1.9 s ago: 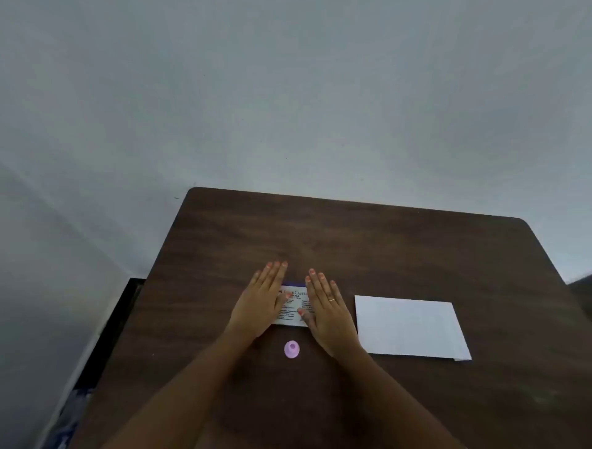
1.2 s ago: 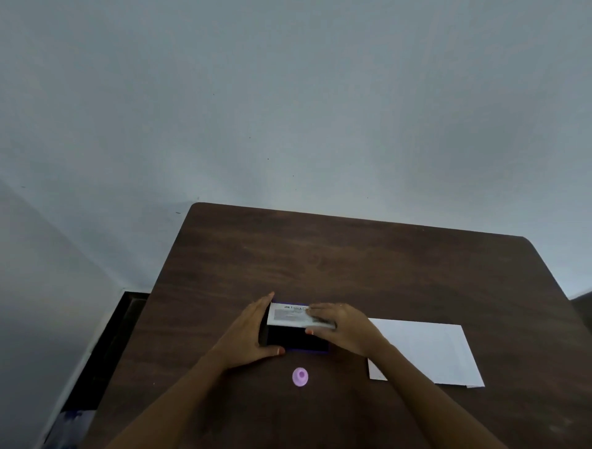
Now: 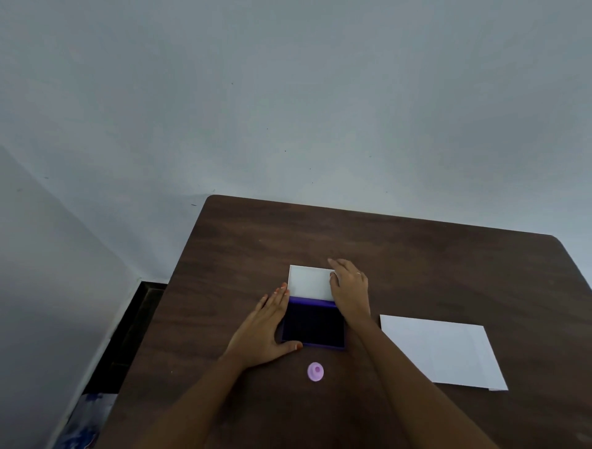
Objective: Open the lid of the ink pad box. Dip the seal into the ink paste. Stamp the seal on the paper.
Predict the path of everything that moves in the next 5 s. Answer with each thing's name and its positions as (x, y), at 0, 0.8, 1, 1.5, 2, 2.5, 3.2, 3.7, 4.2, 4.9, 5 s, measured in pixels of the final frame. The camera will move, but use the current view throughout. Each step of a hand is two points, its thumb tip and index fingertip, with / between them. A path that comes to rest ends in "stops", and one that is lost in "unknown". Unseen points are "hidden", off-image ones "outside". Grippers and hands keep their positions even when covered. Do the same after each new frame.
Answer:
small pink seal stamp: (316, 370) (317, 369) (325, 369) (349, 355) (359, 350) (326, 325) (314, 318) (312, 320) (335, 307) (476, 330) (502, 332)
round stamp cap with yellow smiley: (315, 376) (316, 375) (314, 372) (313, 364) (315, 380) stops
left hand: (303, 342)/(288, 286) (298, 374)/(294, 348) (316, 385)/(313, 359) (318, 368)/(316, 354) (324, 385)/(324, 363) (298, 347)/(278, 310) (311, 342)/(286, 299) (311, 341)/(285, 299) (305, 329)/(282, 292) (417, 334)/(414, 309) (446, 341)/(441, 312)
right hand: (333, 272)/(331, 258) (311, 372)/(313, 359) (315, 369)/(320, 358) (351, 361)/(346, 348) (362, 356)/(355, 341) (328, 321)/(327, 312) (314, 317)/(315, 305) (313, 317)/(315, 301) (334, 306)/(335, 300) (476, 330)/(476, 324) (505, 333)/(499, 325)

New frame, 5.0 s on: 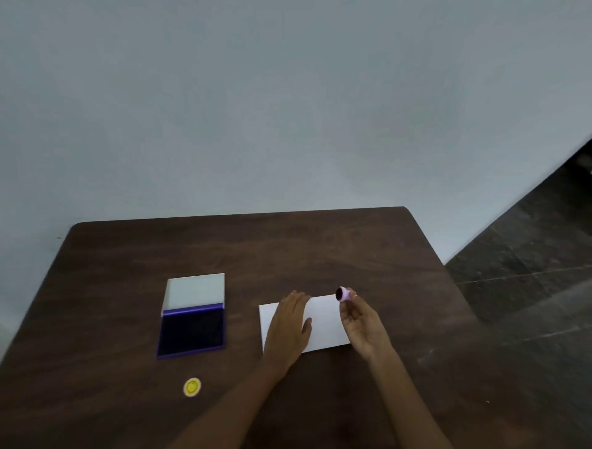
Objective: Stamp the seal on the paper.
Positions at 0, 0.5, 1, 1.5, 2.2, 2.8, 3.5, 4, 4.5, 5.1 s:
small pink seal stamp: (343, 294) (364, 295) (344, 298) (340, 303) (340, 302) (340, 302) (381, 290) (379, 290) (349, 290) (233, 345)
left hand: (312, 314)/(307, 290) (360, 321)/(331, 289) (362, 329)/(333, 298) (362, 322)/(337, 293) (361, 329)/(335, 299) (359, 329)/(334, 300) (362, 324)/(328, 292) (360, 323)/(327, 292) (324, 311)/(306, 287) (205, 383)/(191, 354)
right hand: (347, 294)/(342, 289) (367, 292)/(366, 287) (345, 295)/(344, 288) (340, 300)/(339, 294) (342, 302)/(339, 296) (340, 301)/(338, 297) (383, 294)/(382, 289) (382, 292)/(378, 288) (353, 290)/(348, 285) (232, 348)/(229, 340)

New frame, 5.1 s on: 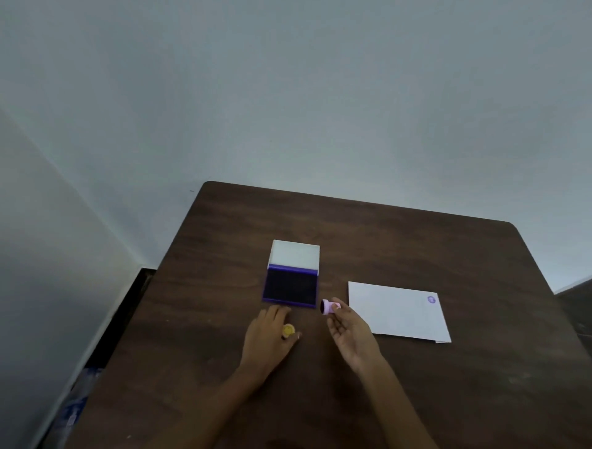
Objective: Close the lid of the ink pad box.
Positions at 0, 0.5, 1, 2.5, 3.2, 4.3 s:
purple ink pad box with white hinged lid: (292, 271) (292, 271) (292, 271) (295, 272) (295, 269) (292, 286)
small pink seal stamp: (328, 306) (314, 312) (303, 304) (295, 316) stops
round stamp cap with yellow smiley: (288, 331) (288, 318) (295, 306) (294, 321) stops
left hand: (302, 330)/(292, 304) (288, 316)/(289, 312) (292, 306)/(297, 299) (271, 251)/(269, 246) (273, 246)/(271, 238) (261, 301)/(268, 287)
right hand: (331, 307)/(328, 300) (317, 313)/(315, 305) (292, 302)/(302, 300) (323, 253)/(325, 251) (323, 250)/(327, 244) (316, 315)/(311, 298)

